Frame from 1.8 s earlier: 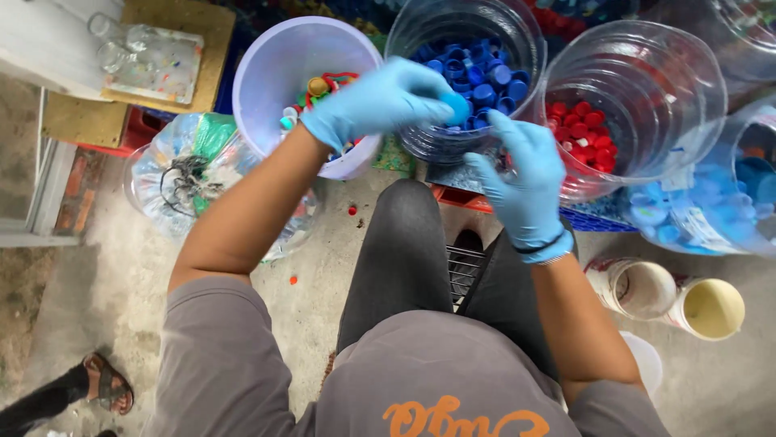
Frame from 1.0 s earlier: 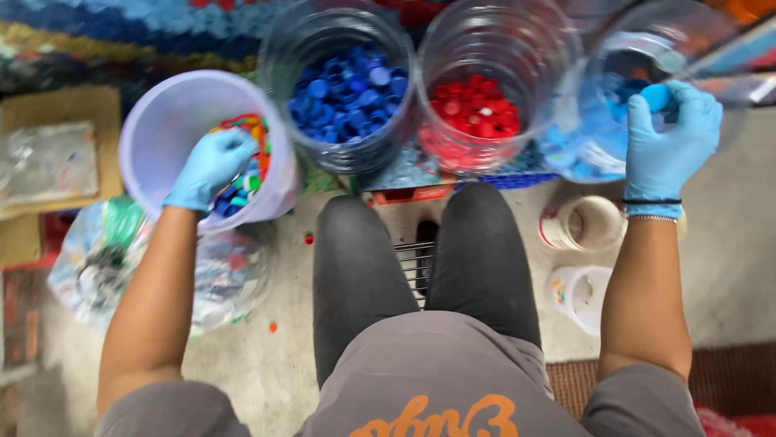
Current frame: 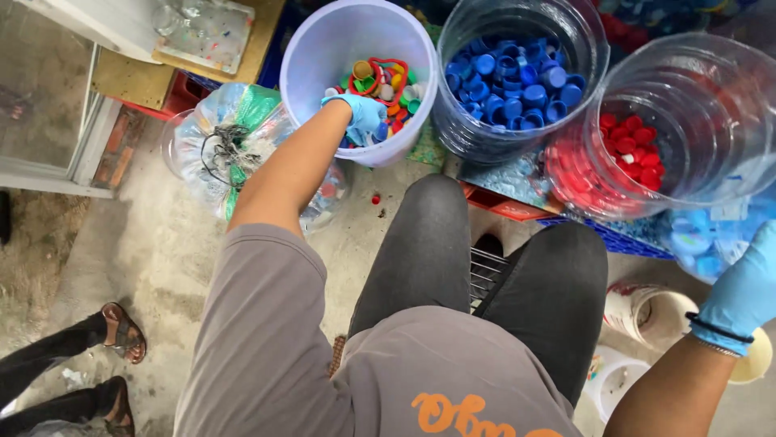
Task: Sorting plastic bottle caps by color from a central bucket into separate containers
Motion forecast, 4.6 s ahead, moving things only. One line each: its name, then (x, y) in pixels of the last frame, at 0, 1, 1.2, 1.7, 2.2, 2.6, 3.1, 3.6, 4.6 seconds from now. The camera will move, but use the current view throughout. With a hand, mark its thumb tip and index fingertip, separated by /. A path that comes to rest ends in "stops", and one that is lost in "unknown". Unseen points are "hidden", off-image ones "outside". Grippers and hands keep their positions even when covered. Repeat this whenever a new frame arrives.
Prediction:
left hand: (387, 130)/(392, 128) (362, 113)/(355, 101) (367, 118)/(353, 97) (474, 89)/(441, 89) (463, 66)/(463, 97) (362, 120)/(370, 112) (369, 115)/(384, 111) (378, 128)/(389, 92) (442, 89)/(438, 64)
right hand: (773, 227)/(765, 254) (711, 212)/(724, 201) (700, 204)/(714, 195) (542, 171)/(567, 134) (503, 112)/(522, 81) (539, 93)/(566, 55) (567, 177)/(583, 153) (578, 184)/(591, 163) (497, 143)/(500, 110)

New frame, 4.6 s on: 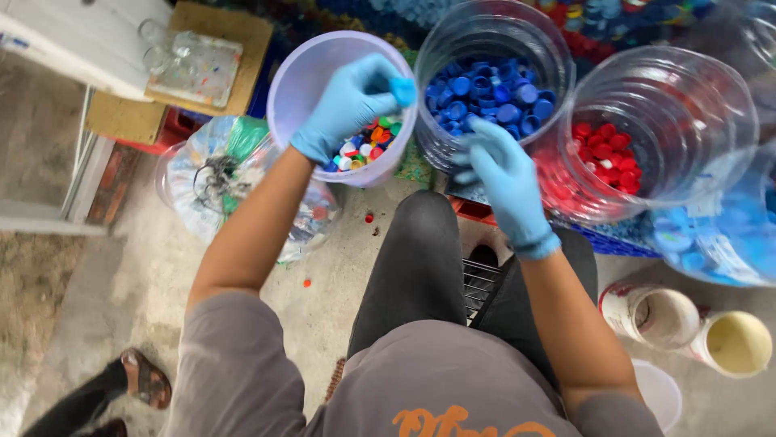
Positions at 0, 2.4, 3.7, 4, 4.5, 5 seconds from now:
dark blue bottle cap: hidden hidden hidden (390, 137) (479, 98) hidden
left hand: (415, 106)/(410, 84) (345, 134)/(347, 141) (365, 133)/(363, 124) (393, 150)/(399, 118) (369, 114)/(365, 105) (337, 156)/(338, 144)
right hand: (472, 153)/(471, 122) (698, 201)/(666, 180) (509, 173)/(509, 152) (402, 164)/(387, 113) (462, 115)/(472, 86) (497, 111)/(520, 61)

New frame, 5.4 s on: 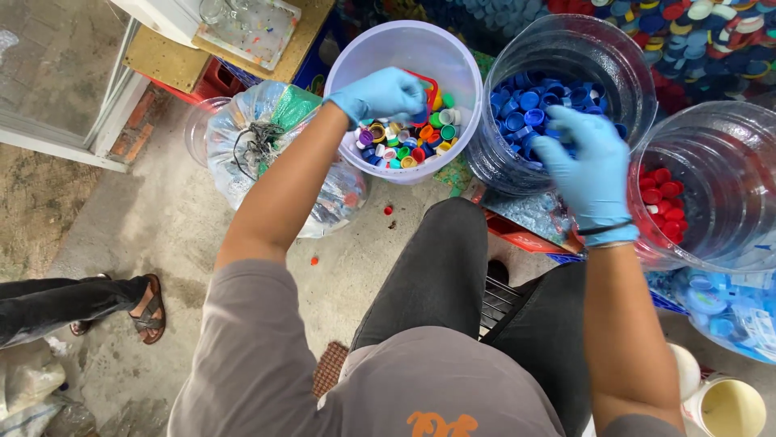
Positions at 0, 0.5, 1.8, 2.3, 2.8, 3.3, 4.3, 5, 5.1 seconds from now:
left hand: (413, 108)/(412, 113) (459, 109)/(458, 104) (390, 121)/(390, 121) (403, 146)/(405, 137) (415, 110)/(424, 114) (546, 133)/(558, 117) (426, 149)/(400, 153) (502, 63)/(507, 55) (456, 45)/(458, 44)
right hand: (538, 138)/(552, 106) (507, 134)/(524, 104) (523, 171)/(534, 144) (537, 190)/(550, 165) (545, 195)/(556, 171) (531, 149)/(557, 118) (552, 199)/(568, 178) (549, 212)/(562, 192) (549, 212)/(562, 193)

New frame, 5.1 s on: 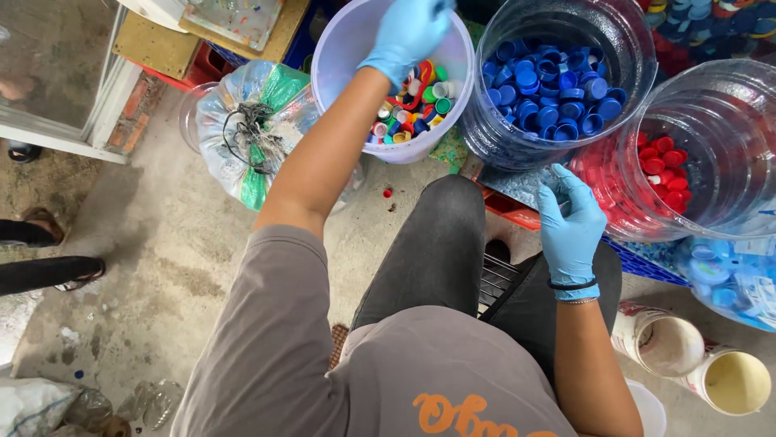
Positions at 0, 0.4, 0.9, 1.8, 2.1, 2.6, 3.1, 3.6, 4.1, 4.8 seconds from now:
red plastic ring with handle: (415, 83) (415, 83) (374, 41) (388, 41) stops
left hand: (446, 17)/(448, 16) (393, 97)/(413, 71) (390, 94)/(389, 82) (395, 98)/(412, 92) (403, 104)/(403, 88) (409, 101)/(401, 84) (537, 42)/(532, 22) (428, 92)/(439, 88) (432, 98)/(434, 97) (500, 56)/(491, 49)

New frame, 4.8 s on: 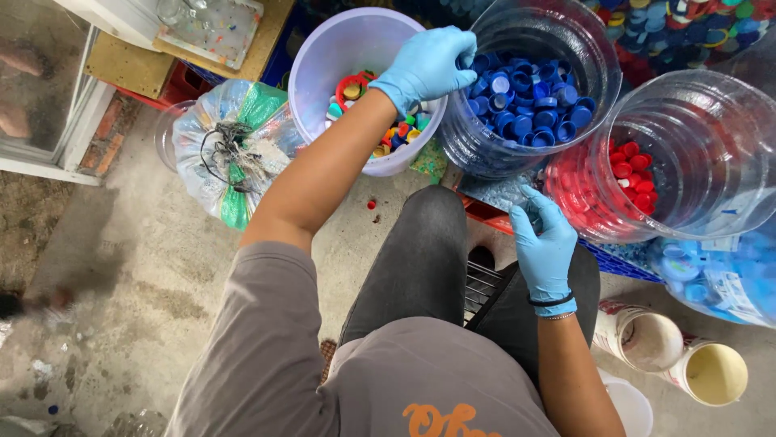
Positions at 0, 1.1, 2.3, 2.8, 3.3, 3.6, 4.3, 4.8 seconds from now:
blue and white bottle cap: hidden hidden (392, 107) (392, 88) hidden hidden hidden hidden
left hand: (471, 71)/(462, 65) (395, 156)/(389, 155) (400, 98)/(406, 107) (395, 73)/(395, 79) (403, 109)/(413, 84) (397, 99)/(396, 90) (377, 152)/(379, 151) (361, 154)/(362, 144)

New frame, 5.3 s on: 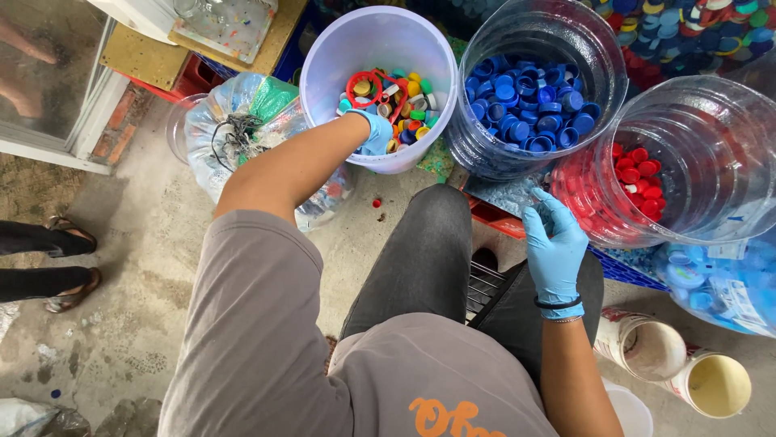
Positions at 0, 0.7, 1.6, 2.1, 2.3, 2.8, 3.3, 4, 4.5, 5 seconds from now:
teal bottle cap: hidden hidden (386, 143) (387, 111) (387, 91) (458, 118) (684, 200) hidden hidden hidden
left hand: (373, 158)/(373, 145) (393, 146)/(386, 142) (386, 150)/(395, 130) (392, 114)/(397, 104) (391, 91)/(392, 89) (455, 123)/(478, 96) (568, 174)/(605, 126) (346, 83)/(342, 82) (371, 107)/(371, 96) (407, 96)/(409, 64)
right hand: (526, 209)/(536, 190) (528, 208)/(538, 189) (526, 207)/(536, 189) (520, 207)/(530, 187) (512, 201)/(520, 179) (493, 192)/(515, 160) (661, 202)/(687, 196) (758, 274)/(757, 272) (604, 233)/(614, 216) (478, 192)/(499, 161)

